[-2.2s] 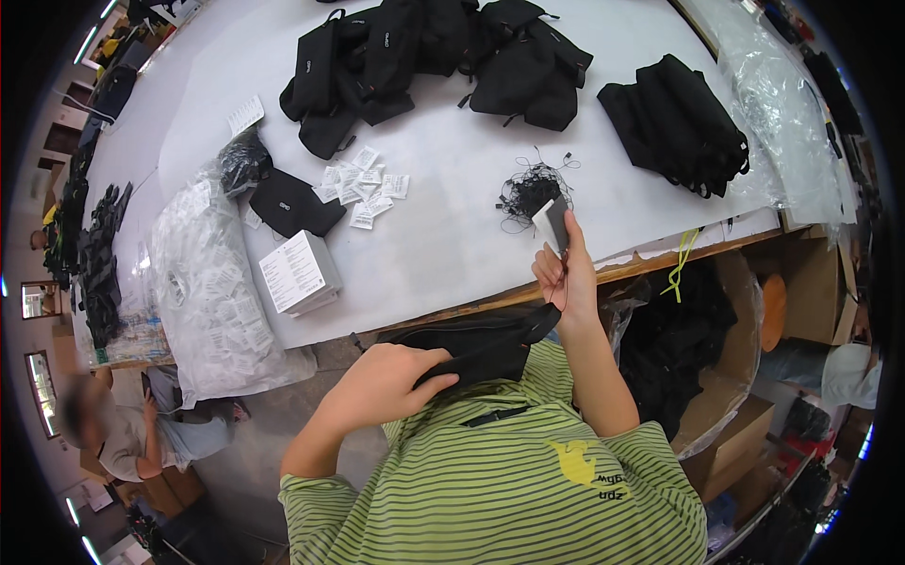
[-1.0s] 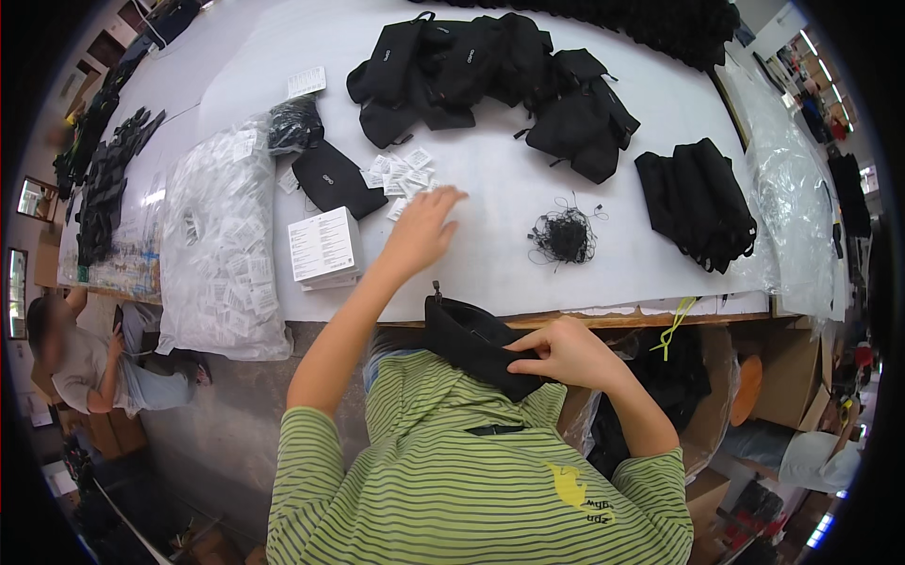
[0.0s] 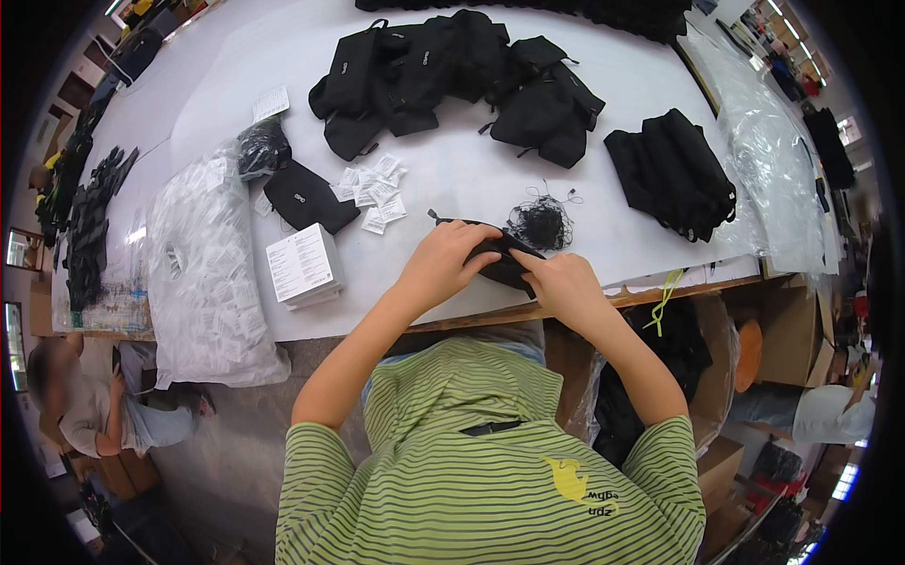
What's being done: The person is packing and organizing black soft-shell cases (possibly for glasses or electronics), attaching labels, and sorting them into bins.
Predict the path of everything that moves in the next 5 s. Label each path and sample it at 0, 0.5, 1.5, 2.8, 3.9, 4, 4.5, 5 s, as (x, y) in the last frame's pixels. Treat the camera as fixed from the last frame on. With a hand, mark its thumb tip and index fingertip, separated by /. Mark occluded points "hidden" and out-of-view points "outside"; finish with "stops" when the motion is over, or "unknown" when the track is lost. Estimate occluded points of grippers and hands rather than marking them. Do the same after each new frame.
black zippered pouch: (495, 256) (510, 256) (465, 243) (479, 272) (445, 261) stops
left hand: (497, 261)/(496, 242) (499, 263)/(498, 245) (468, 257)/(458, 230) (479, 269)/(483, 255) (439, 247)/(446, 235) stops
right hand: (525, 278)/(514, 253) (536, 272)/(539, 252) (547, 271)/(534, 265) (514, 285)/(523, 276) (499, 315)/(507, 302) (494, 322)/(499, 308) (495, 325)/(494, 318) (487, 325)/(487, 314)

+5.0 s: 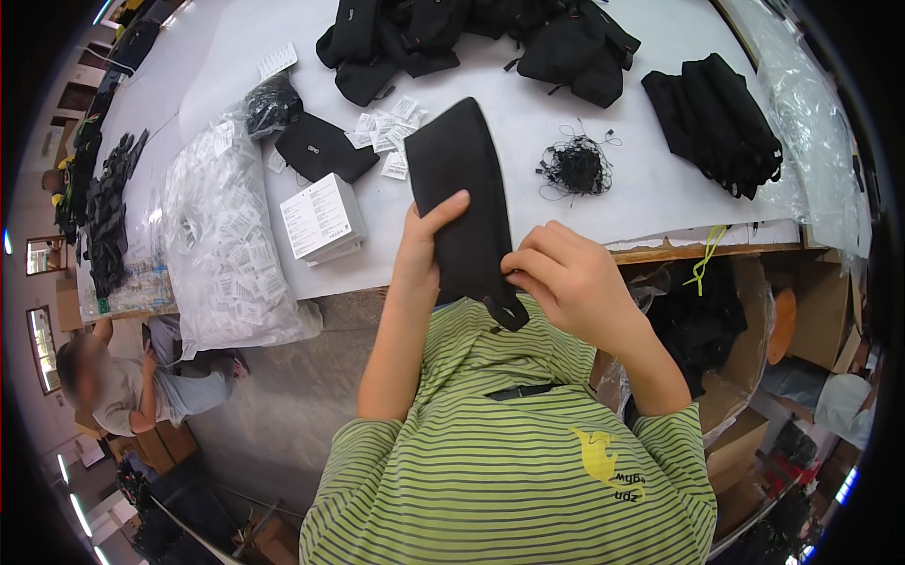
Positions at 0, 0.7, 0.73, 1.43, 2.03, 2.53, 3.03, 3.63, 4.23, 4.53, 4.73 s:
black zippered pouch: (464, 208) (483, 223) (476, 220) (489, 235) (477, 196) (504, 252) (695, 125) (676, 112) stops
black and white hang tag: hidden hidden hidden hidden hidden hidden hidden (316, 215) (315, 205) (409, 195) (473, 221)
black tag string: hidden hidden hidden hidden hidden hidden hidden hidden (608, 118) (622, 119) (555, 211)
left hand: (465, 197)/(466, 181) (488, 222)/(492, 201) (475, 211)/(484, 196) (490, 230)/(494, 205) (457, 204)/(473, 195) (448, 234)/(450, 210) (447, 240)/(454, 213) (305, 220)/(268, 216) (309, 210)/(293, 206) (429, 203)/(395, 172) (500, 227)/(476, 188)
right hand: (519, 278)/(518, 266) (538, 259)/(537, 249) (528, 279)/(525, 268) (551, 224)/(549, 217) (513, 280)/(488, 239) (572, 256)/(564, 223) (743, 170)/(746, 146) (643, 132)/(644, 128) (603, 101)/(608, 103) (632, 97)/(629, 96) (549, 181)/(553, 179)

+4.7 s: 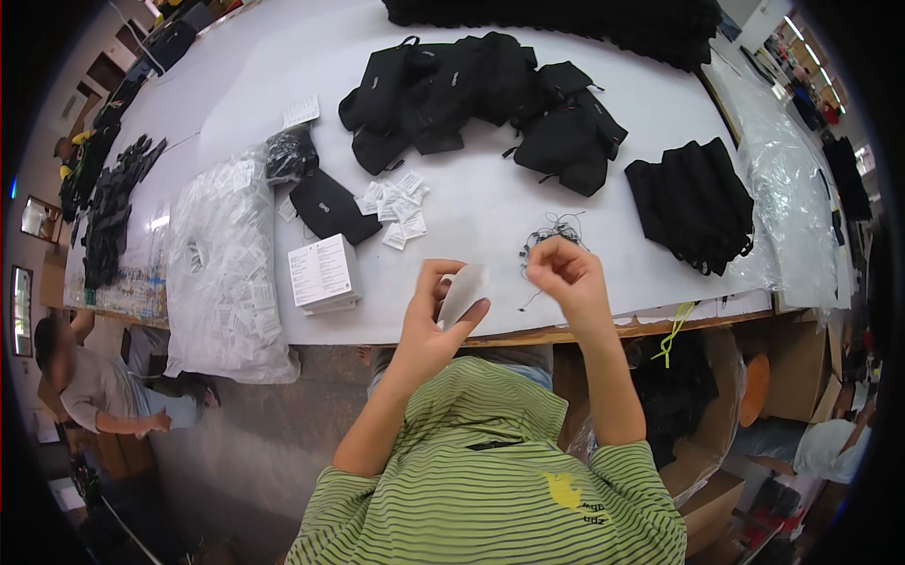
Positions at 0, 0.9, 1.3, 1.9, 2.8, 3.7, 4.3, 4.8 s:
black zippered pouch: (452, 89) (452, 89) (452, 89) (466, 137) (475, 183) (475, 183) (475, 183) (475, 195)
black zippered pouch: hidden hidden hidden (443, 156) (434, 192) stops
black and white hang tag: (461, 295) (471, 341) (490, 305) (536, 287) (517, 318) (489, 349) (505, 356) (495, 333)
black tag string: (532, 292) (494, 311) (519, 302) (535, 312) (548, 313) (514, 338) (509, 330) (512, 315)
left hand: (484, 303)/(467, 267) (482, 304)/(486, 306) (486, 192)/(474, 180) (461, 168)/(452, 170) (509, 331)/(505, 322) (509, 345)/(508, 339) (505, 323)/(502, 320) (443, 258)/(435, 246)
right hand: (529, 266)/(533, 264) (497, 314)/(503, 309) (523, 298)/(522, 300) (532, 319)/(528, 321) (536, 324)/(542, 308) (510, 352)/(509, 339) (509, 340)/(506, 335) (505, 327)/(503, 328)

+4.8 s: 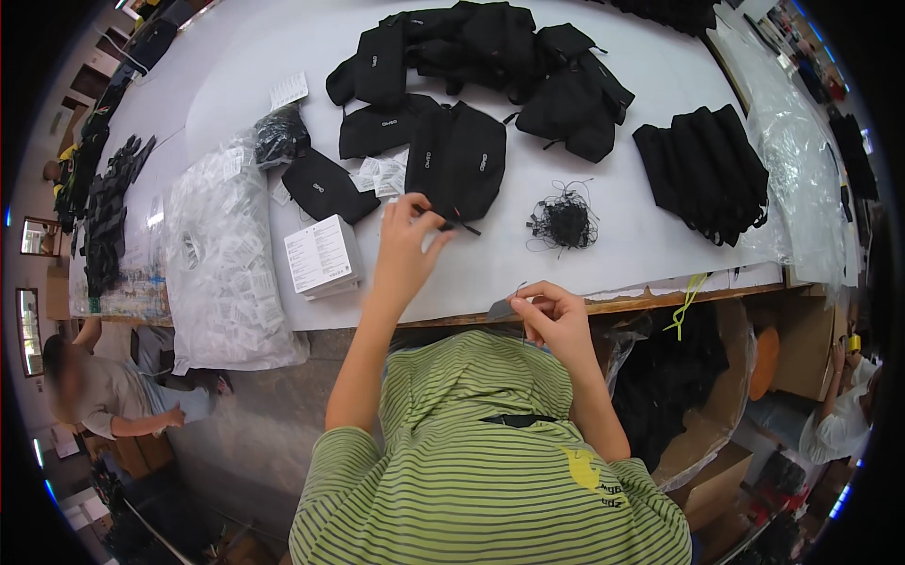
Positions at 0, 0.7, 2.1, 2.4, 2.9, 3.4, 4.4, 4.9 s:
black zippered pouch: (474, 164) (492, 235) (482, 245) (488, 246) (504, 276) (498, 304) (459, 261) (469, 260)
black and white hang tag: (502, 308) hidden hidden hidden hidden hidden (557, 280) (617, 271)
black tag string: (519, 290) hidden hidden hidden hidden hidden hidden (570, 259)
left hand: (443, 232)/(433, 220) (487, 295)/(486, 286) (506, 329)/(501, 323) (529, 374)/(529, 366) (481, 293)/(491, 271) (479, 319)/(488, 303) (438, 273)/(432, 260) (448, 264)/(445, 255)
right hand: (512, 303)/(510, 304) (511, 306)/(511, 296) (516, 309)/(517, 303) (487, 285)/(500, 236) (541, 284)/(534, 274) (530, 292)/(523, 293) (533, 296)/(540, 264) (610, 277)/(614, 269)

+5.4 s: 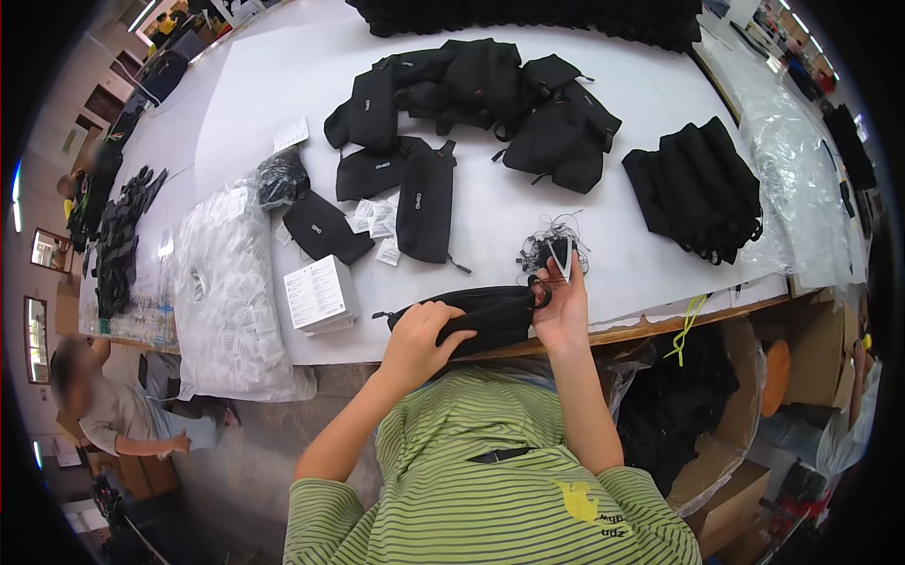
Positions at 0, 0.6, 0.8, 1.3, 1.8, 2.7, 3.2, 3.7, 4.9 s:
black zippered pouch: (478, 318) (481, 380) (484, 384) (442, 316) (443, 304) (454, 302) (428, 293) (451, 320) (426, 307)
black and white hang tag: (561, 257) (549, 256) (545, 270) (537, 285) hidden hidden hidden hidden hidden
black tag string: (558, 303) (547, 317) (543, 322) hidden hidden hidden hidden hidden hidden
left hand: (469, 333)/(457, 317) (464, 390)/(450, 372) (466, 395)/(456, 379) (425, 340)/(432, 329) (447, 337)/(446, 324) (424, 269)/(416, 258) (429, 307)/(422, 284) (441, 310)/(450, 298) (398, 305)/(426, 292)
right hand: (576, 252)/(549, 255) (557, 248)/(559, 279) (552, 259)/(552, 274) (531, 285)/(547, 305) (464, 314)/(482, 306) (478, 323)/(483, 308) (474, 317)/(479, 306) (505, 286)/(485, 285) (468, 363)/(426, 332)

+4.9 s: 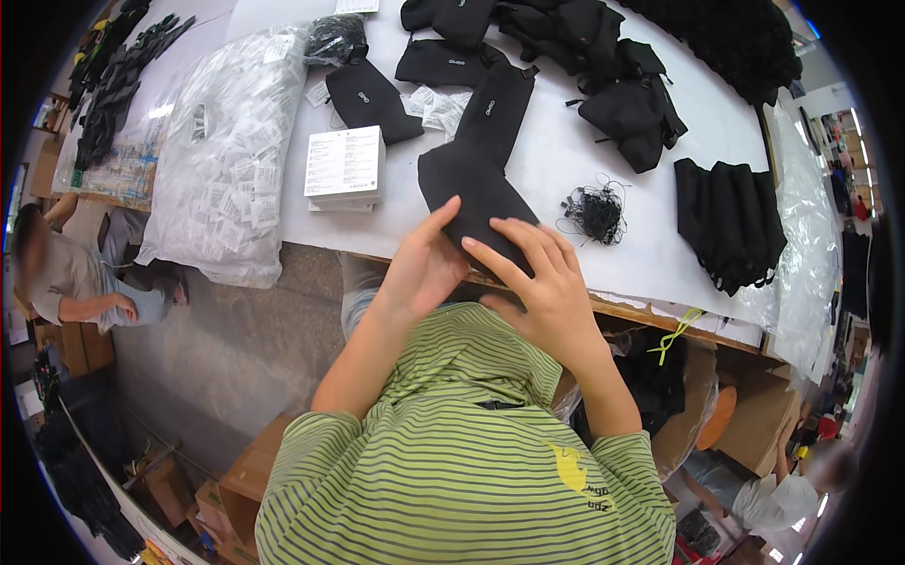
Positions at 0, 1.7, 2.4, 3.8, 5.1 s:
black zippered pouch: (478, 212) (479, 243) (491, 263) (497, 264) (649, 230)
left hand: (446, 201)/(474, 198) (436, 217)/(434, 208) (463, 252)/(460, 218) (457, 271)/(467, 223) (439, 247)/(451, 212)
right hand: (502, 287)/(483, 238) (534, 239)/(539, 229) (546, 271)/(544, 260) (555, 275)/(562, 249) (694, 259)/(701, 241)

